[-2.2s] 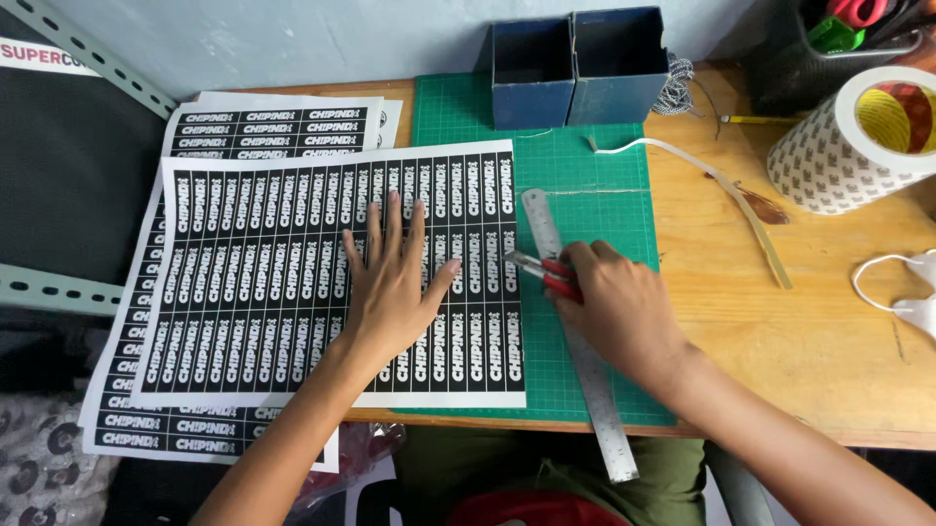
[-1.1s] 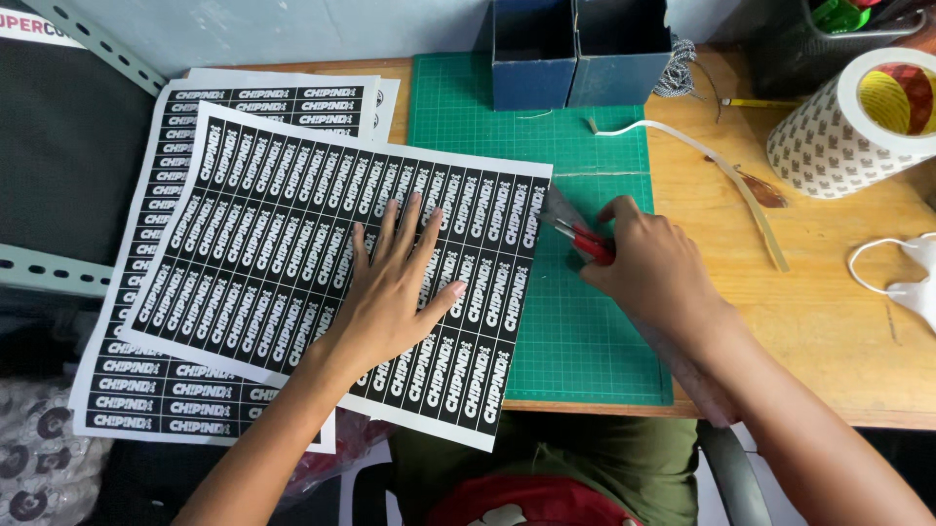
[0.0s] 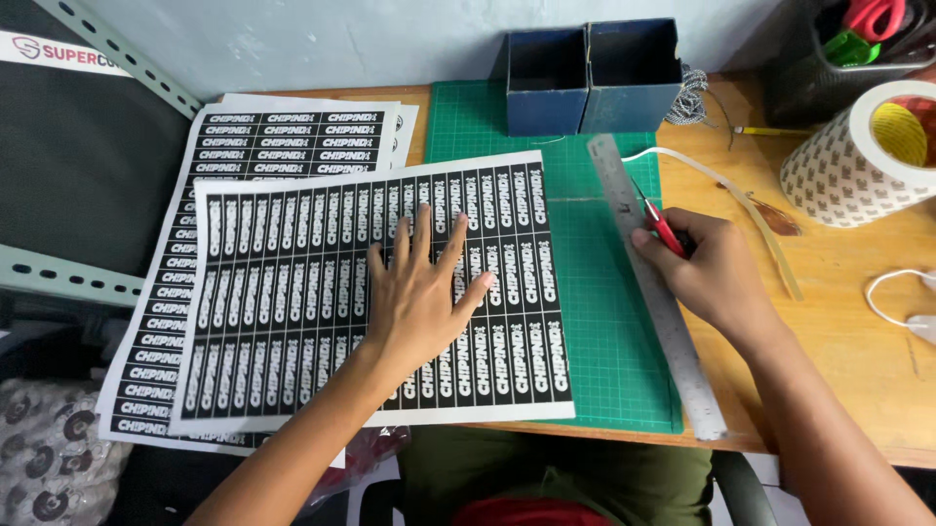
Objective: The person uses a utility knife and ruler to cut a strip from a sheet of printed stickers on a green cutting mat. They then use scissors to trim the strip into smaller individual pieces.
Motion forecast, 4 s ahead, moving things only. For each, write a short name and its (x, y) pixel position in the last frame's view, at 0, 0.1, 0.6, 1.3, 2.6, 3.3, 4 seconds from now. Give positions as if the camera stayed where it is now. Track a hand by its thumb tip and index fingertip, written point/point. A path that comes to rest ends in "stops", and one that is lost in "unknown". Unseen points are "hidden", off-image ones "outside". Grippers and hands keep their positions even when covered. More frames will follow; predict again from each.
black-and-white printed sticker sheet: (371, 295) (374, 305) (375, 325) (372, 307) (372, 300) stops
steel ruler: (654, 283) (639, 284) (514, 277) (520, 266) (513, 254) stops
red utility knife: (665, 234) (655, 230) (515, 218) (552, 198) stops
left hand: (490, 275)/(461, 211) (490, 275)/(450, 217) (486, 274)/(436, 221) (528, 277)/(494, 207) (519, 260)/(480, 181) (527, 270)/(481, 175) (531, 276)/(481, 173)
right hand: (638, 235)/(673, 261) (632, 244)/(629, 243) (513, 234)/(510, 213) (529, 226)/(558, 194) (524, 229)/(559, 198) (520, 240)/(557, 199) (519, 244)/(557, 198)

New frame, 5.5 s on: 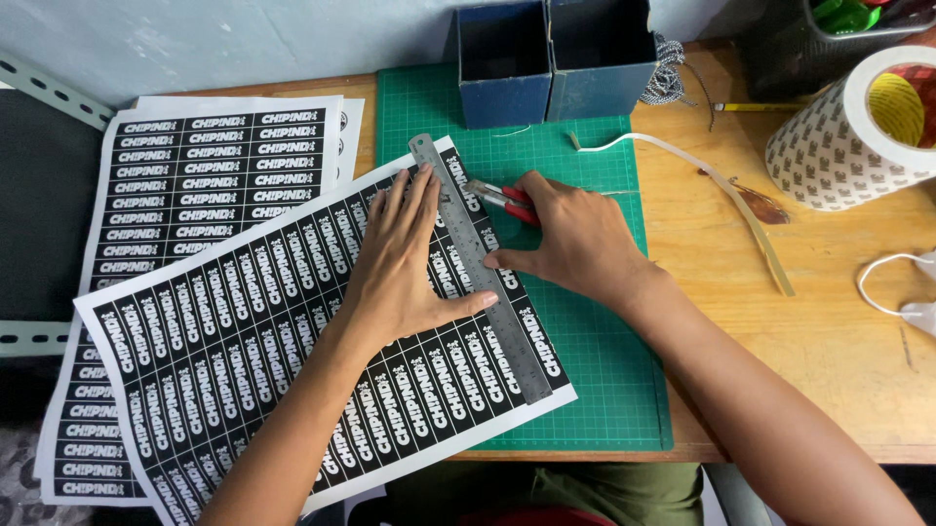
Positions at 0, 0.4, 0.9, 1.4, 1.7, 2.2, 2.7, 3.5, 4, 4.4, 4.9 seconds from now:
black-and-white printed sticker sheet: (325, 333) (325, 333) (325, 333) (325, 333) (325, 333) (325, 333) (325, 333) (325, 333) (325, 333) (292, 340) (324, 328)
red utility knife: (518, 205) (520, 205) (519, 205) (517, 204) (517, 206) (515, 206) (512, 210) (509, 211) (537, 212) (466, 434) (538, 178)
left hand: (501, 309)/(437, 183) (501, 309)/(437, 182) (500, 309)/(436, 182) (500, 309)/(436, 182) (500, 310)/(440, 187) (495, 313)/(441, 192) (500, 320)/(442, 192) (506, 327)/(442, 197) stops
right hand: (497, 261)/(525, 201) (498, 264)/(524, 202) (493, 263)/(525, 203) (496, 264)/(524, 204) (492, 262)/(524, 203) (488, 263)/(520, 203) (491, 266)/(521, 204) (489, 270)/(521, 207) (497, 239)/(525, 230) (442, 462)/(433, 469) (520, 205)/(529, 178)

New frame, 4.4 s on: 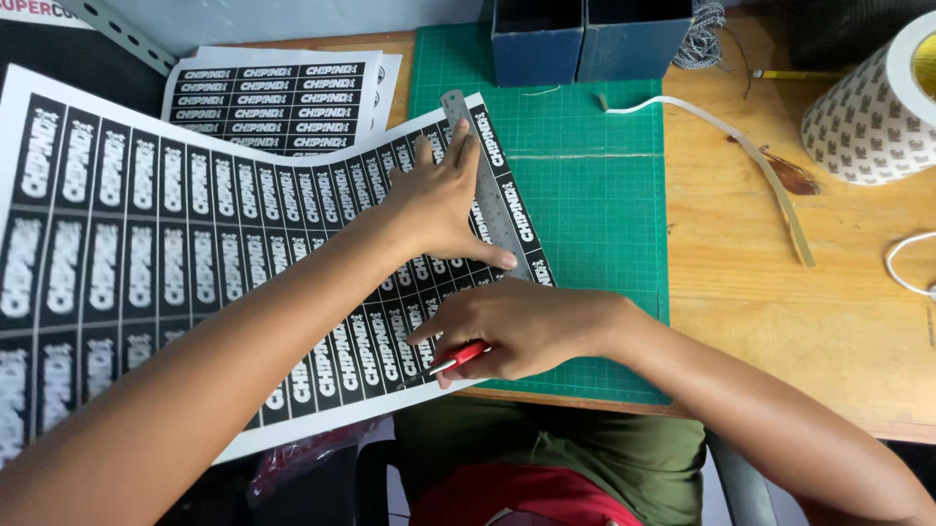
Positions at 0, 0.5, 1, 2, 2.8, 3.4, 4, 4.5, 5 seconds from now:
black-and-white printed sticker sheet: (319, 266) (339, 269) stops
red utility knife: (468, 352) (561, 126) (491, 113) (471, 112) (468, 121) (479, 142) (489, 169) (496, 189) (502, 210)
right hand: (443, 372)/(435, 380) (541, 150)/(554, 129) (480, 134)/(487, 92) (497, 112)/(488, 124) (497, 128)/(479, 128) (501, 147)/(468, 131) (505, 173)/(485, 158) (517, 194)/(489, 175) (524, 219)/(491, 168)

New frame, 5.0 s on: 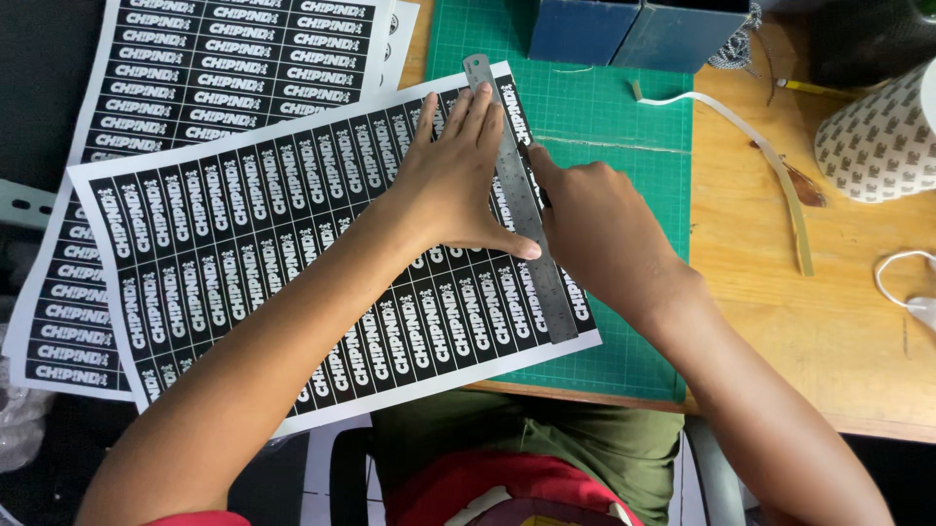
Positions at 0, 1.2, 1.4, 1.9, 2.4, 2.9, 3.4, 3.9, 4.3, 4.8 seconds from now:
red utility knife: (544, 196) (566, 271) (570, 280) (585, 313) (596, 338) (606, 369) (617, 393) (620, 401) (626, 406) (610, 148)
right hand: (570, 208)/(535, 148) (591, 280)/(557, 213) (600, 291)/(562, 226) (617, 327)/(574, 257) (631, 359)/(586, 282) (631, 394)/(593, 311) (653, 434)/(603, 341) (648, 441)/(602, 350) (654, 445)/(608, 349) (569, 205)/(618, 113)

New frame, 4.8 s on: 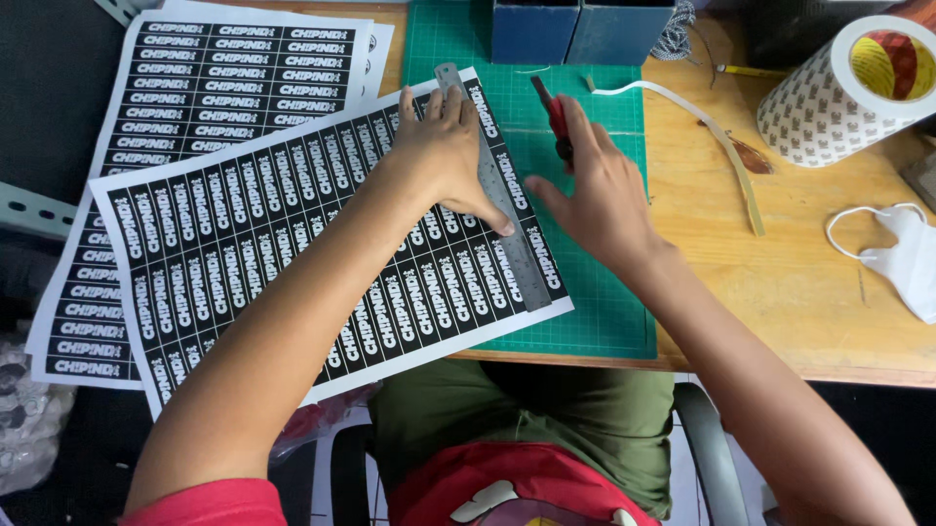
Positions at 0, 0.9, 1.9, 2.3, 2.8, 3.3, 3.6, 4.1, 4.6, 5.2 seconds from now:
red utility knife: (560, 129) (525, 107) stops
left hand: (516, 237)/(470, 97) (515, 255)/(471, 117) stops
right hand: (530, 184)/(563, 97) (498, 164)/(525, 77) stops

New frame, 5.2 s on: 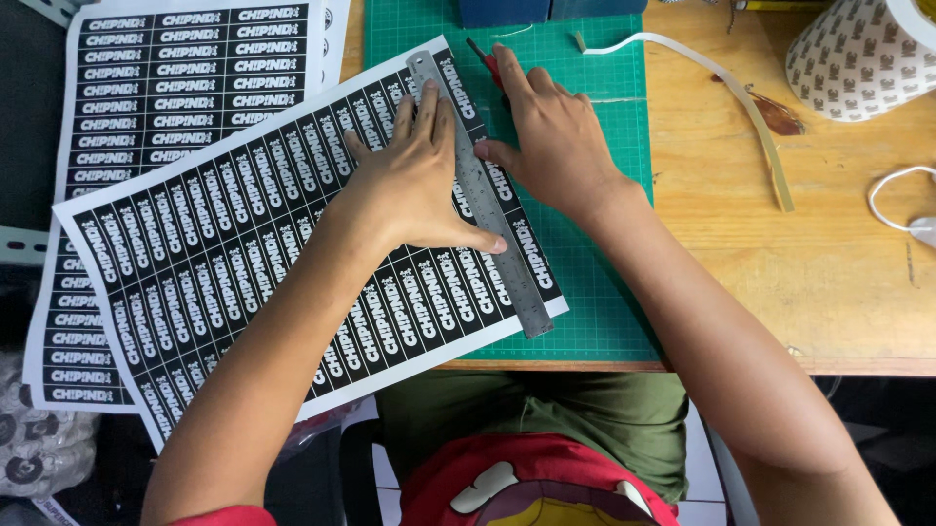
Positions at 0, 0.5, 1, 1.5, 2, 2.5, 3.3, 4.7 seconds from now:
steel ruler: (478, 191) (478, 193) (479, 192) (478, 191) (479, 191) (478, 191) (458, 204) (462, 213)
red utility knife: (499, 77) (561, 251) (577, 338) (586, 358) (593, 371) (627, 186) (622, 132) (622, 132)
left hand: (507, 252)/(445, 95) (507, 260)/(446, 99) (505, 256)/(446, 102) (506, 255)/(444, 99) (505, 255)/(444, 100) (502, 257)/(445, 99) (449, 129)/(407, 90) (407, 50)/(415, 39)
right hand: (476, 148)/(500, 44) (557, 275)/(544, 247) (578, 373)/(558, 294) (588, 398)/(564, 312) (626, 417)/(568, 326) (628, 230)/(626, 174) (476, 92)/(463, 56) (442, 44)/(438, 30)

